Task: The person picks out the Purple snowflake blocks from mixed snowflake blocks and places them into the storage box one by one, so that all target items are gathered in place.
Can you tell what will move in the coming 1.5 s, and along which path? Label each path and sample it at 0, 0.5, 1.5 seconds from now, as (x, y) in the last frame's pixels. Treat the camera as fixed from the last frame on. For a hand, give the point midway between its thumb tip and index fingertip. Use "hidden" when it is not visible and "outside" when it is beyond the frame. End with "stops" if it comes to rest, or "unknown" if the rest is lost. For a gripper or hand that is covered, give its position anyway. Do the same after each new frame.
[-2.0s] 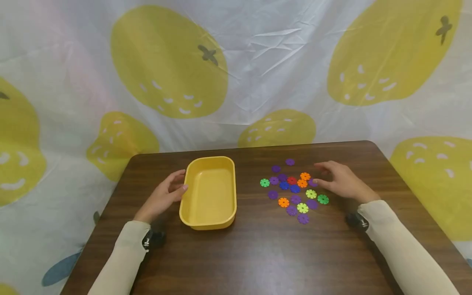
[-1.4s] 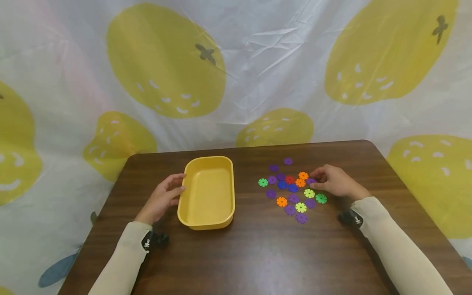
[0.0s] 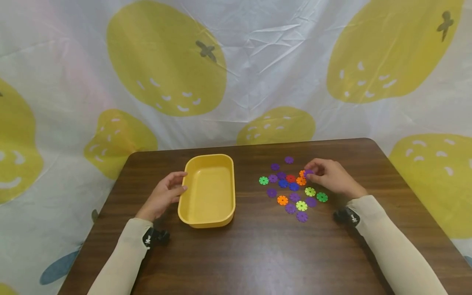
purple snowflake block: (308, 173) (293, 167) (251, 161)
right hand: (304, 173) (290, 167) (250, 161)

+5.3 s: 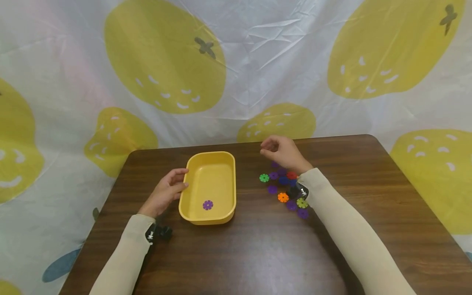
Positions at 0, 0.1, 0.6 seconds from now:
right hand: (262, 150) (265, 149) (277, 149)

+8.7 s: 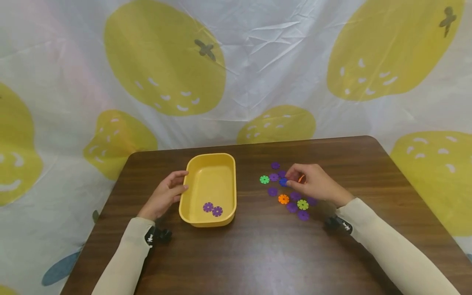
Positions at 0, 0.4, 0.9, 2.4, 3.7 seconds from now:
purple snowflake block: (312, 201) (312, 201) hidden (309, 196) (274, 177)
right hand: (287, 180) (295, 186) (303, 195) (305, 195) (273, 176)

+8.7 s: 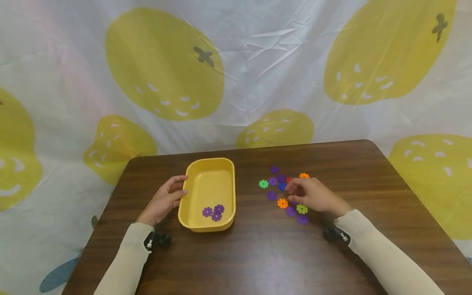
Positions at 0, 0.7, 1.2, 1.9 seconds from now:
right hand: (287, 193) (293, 197) (297, 197) (297, 197)

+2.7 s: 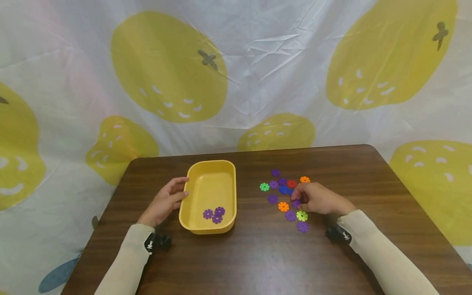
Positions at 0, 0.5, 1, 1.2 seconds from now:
purple snowflake block: (296, 203) (296, 205) (291, 200) (286, 195)
right hand: (296, 202) (296, 203) (291, 199) (288, 194)

